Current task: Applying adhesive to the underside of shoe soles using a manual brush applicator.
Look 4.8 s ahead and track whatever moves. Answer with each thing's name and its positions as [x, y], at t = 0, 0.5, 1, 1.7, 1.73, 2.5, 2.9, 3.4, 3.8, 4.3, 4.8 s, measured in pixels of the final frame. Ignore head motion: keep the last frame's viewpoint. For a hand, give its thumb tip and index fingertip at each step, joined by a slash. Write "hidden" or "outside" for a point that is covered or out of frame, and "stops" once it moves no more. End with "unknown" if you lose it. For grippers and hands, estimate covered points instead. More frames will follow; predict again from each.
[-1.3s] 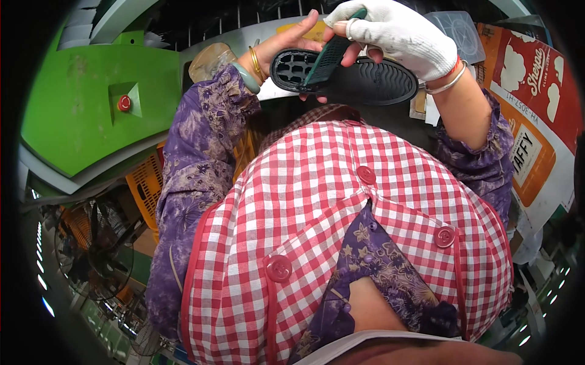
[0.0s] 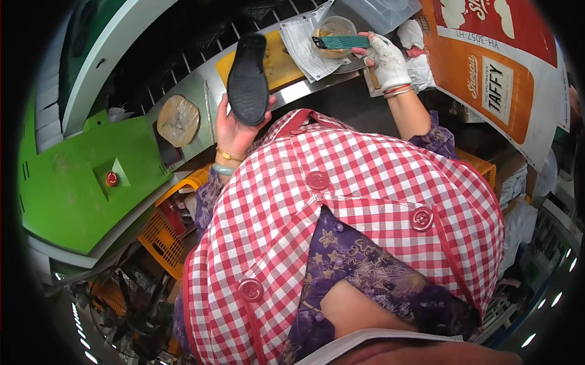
black shoe sole: [248, 79] [262, 32] [274, 31] [286, 34] [284, 35] [267, 44] [270, 66] [269, 87] [266, 90] [269, 92] [260, 74]
green glue brush: [342, 42] [296, 33] [315, 17] [330, 6] [326, 9] [290, 69] [266, 81] [236, 81] [251, 82] [279, 71] [316, 39]
left hand: [224, 94]/[251, 81] [221, 57]/[265, 34] [237, 58]/[283, 40] [248, 63]/[296, 51] [246, 63]/[295, 50] [218, 66]/[267, 51] [213, 71]/[266, 61] [225, 64]/[254, 83] [227, 64]/[255, 75] [227, 60]/[256, 74] [218, 69]/[248, 69]
right hand: [372, 34]/[360, 33] [341, 13]/[320, 14] [350, 7]/[332, 3] outside outside [312, 44]/[297, 51] [279, 51]/[266, 59] [236, 55]/[233, 65] [251, 55]/[248, 64] [285, 45]/[281, 57] [339, 22]/[324, 23]

